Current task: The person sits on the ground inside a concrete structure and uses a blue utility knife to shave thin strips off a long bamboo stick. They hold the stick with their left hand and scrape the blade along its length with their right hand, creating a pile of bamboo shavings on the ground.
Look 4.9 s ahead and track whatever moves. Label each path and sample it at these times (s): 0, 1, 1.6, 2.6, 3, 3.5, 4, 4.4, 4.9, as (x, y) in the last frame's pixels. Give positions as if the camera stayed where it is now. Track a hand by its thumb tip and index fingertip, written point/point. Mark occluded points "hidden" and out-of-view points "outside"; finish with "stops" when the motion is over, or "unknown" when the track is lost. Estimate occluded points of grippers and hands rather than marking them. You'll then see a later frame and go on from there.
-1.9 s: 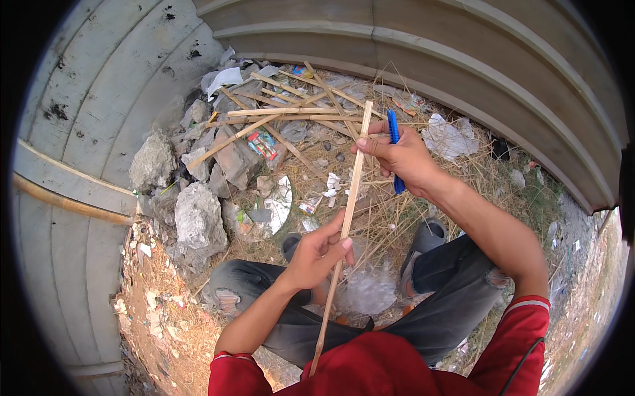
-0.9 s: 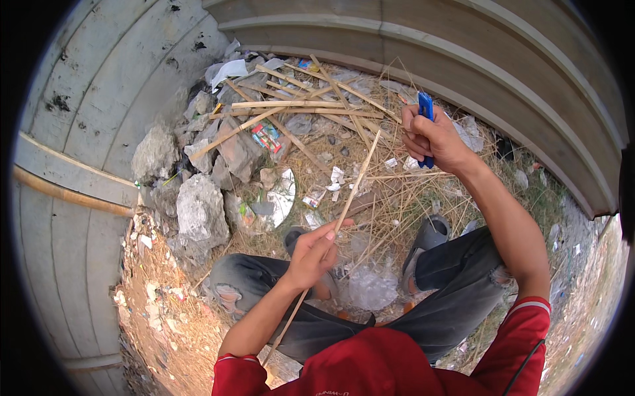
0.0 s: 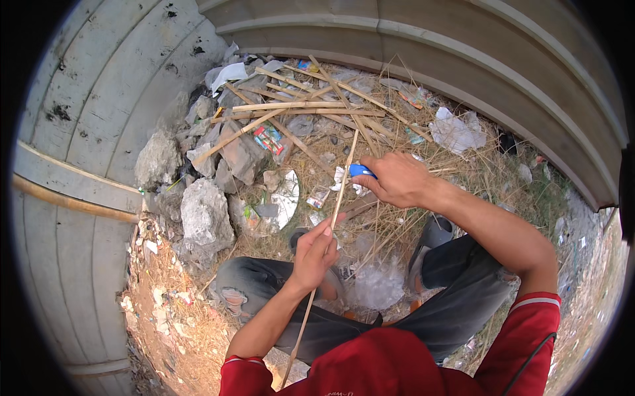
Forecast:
long bamboo stick: (329, 236) (337, 241) (342, 223) (376, 185) (381, 189) (377, 180) (379, 175) (382, 175) (384, 176)
blue utility knife: (363, 171) (405, 133) (378, 155) (440, 91) (446, 82) (429, 90) (420, 92) (450, 92) (421, 117)
left hand: (330, 230)/(344, 215) (334, 240)/(353, 227) (339, 239)/(350, 219) (338, 256)/(350, 237) (340, 259)/(352, 240) (338, 256)/(351, 237) (335, 254)/(348, 234) (341, 255)/(347, 234) (344, 253)/(348, 232)
right hand: (358, 180)/(370, 170) (382, 123)/(378, 127) (353, 159)/(358, 169) (430, 87)/(436, 94) (440, 78)/(446, 88) (422, 90)/(432, 99) (420, 88)/(423, 107) (422, 89)/(431, 99) (416, 119)/(425, 115)

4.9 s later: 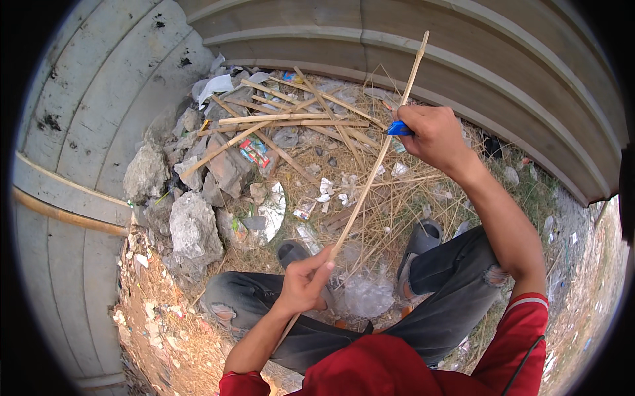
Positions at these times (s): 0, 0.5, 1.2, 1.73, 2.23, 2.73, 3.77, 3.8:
long bamboo stick: (366, 188) (315, 193) (330, 203) (333, 204) (373, 218) (359, 196) (398, 312) (398, 312)
blue utility knife: (401, 129) (337, 179) (350, 165) (360, 146) (446, 87) (420, 105) (462, 265) (461, 265)
left hand: (330, 265)/(333, 244) (308, 244)/(311, 218) (317, 256)/(323, 231) (317, 262)/(324, 238) (331, 284)/(338, 261) (330, 273)/(331, 248) (358, 353)/(358, 338) (359, 353)/(359, 338)
right hand: (396, 130)/(405, 126) (339, 193)/(351, 189) (340, 183)/(357, 179) (352, 152)/(366, 153) (441, 86)/(448, 100) (397, 99)/(400, 111) (431, 266)/(437, 253) (432, 266)/(436, 253)

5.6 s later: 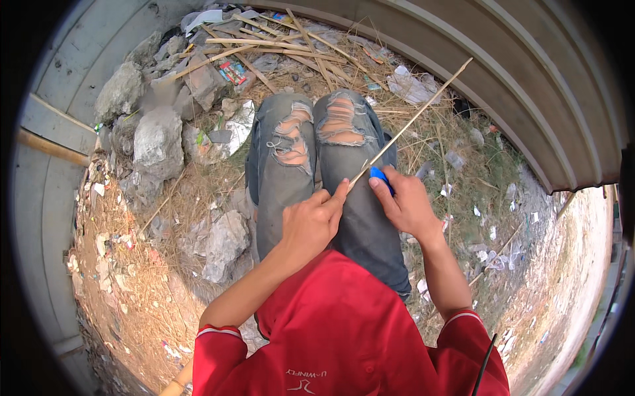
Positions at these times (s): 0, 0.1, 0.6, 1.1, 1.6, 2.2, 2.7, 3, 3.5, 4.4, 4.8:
long bamboo stick: (391, 143) (393, 142) (386, 139) (386, 134) (367, 169) (387, 137) (396, 148) (399, 134) (398, 130) (359, 122) (356, 151)
blue utility knife: (380, 177) (378, 179) (371, 177) (369, 177) (424, 121) (379, 168) (451, 137) (435, 140) (437, 129) (381, 118) (450, 75)
left hand: (336, 208)/(344, 186) (340, 204)/(349, 182) (332, 208)/(341, 185) (339, 201)/(347, 180) (305, 242)/(315, 222) (327, 207)/(340, 187) (314, 223)/(330, 206) (318, 215)/(331, 197) (319, 217)/(324, 199) (305, 202)/(309, 179) (276, 233)/(282, 214)
right hand: (384, 171)/(392, 179) (373, 182)/(386, 186) (364, 182)/(383, 183) (362, 182)/(381, 183) (418, 125)/(421, 142) (381, 163)/(397, 169) (438, 119)/(430, 115) (411, 128)/(405, 123) (417, 111)/(404, 114) (365, 127)/(385, 132) (449, 73)/(453, 93)

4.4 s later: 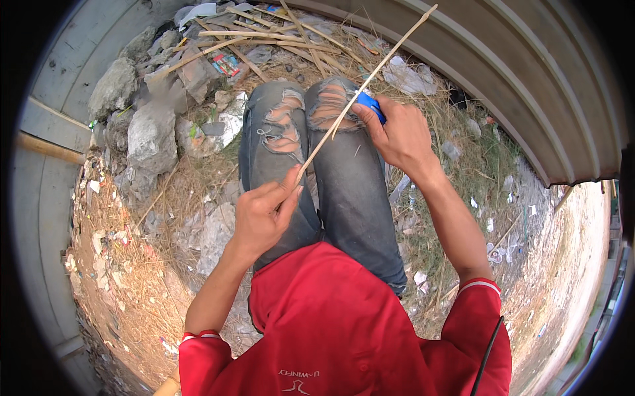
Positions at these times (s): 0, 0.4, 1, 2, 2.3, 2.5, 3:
long bamboo stick: (347, 109) (345, 139) (336, 151) (364, 121) (369, 102) (364, 99) (350, 101)
blue utility knife: (370, 105) (441, 62) (432, 92) (381, 127) (345, 174) (341, 173) (336, 161)
left hand: (294, 192)/(297, 169) (265, 225)/(271, 205) (262, 225)/(265, 206) (312, 188)/(309, 178) (323, 174)/(322, 163) (320, 176)/(318, 163) (307, 182)/(306, 168)
right hand: (353, 114)/(375, 119) (440, 60)/(444, 80) (424, 91)/(422, 81) (376, 135)/(382, 145) (337, 185)/(353, 181) (337, 177)/(356, 174) (331, 166)/(347, 158)

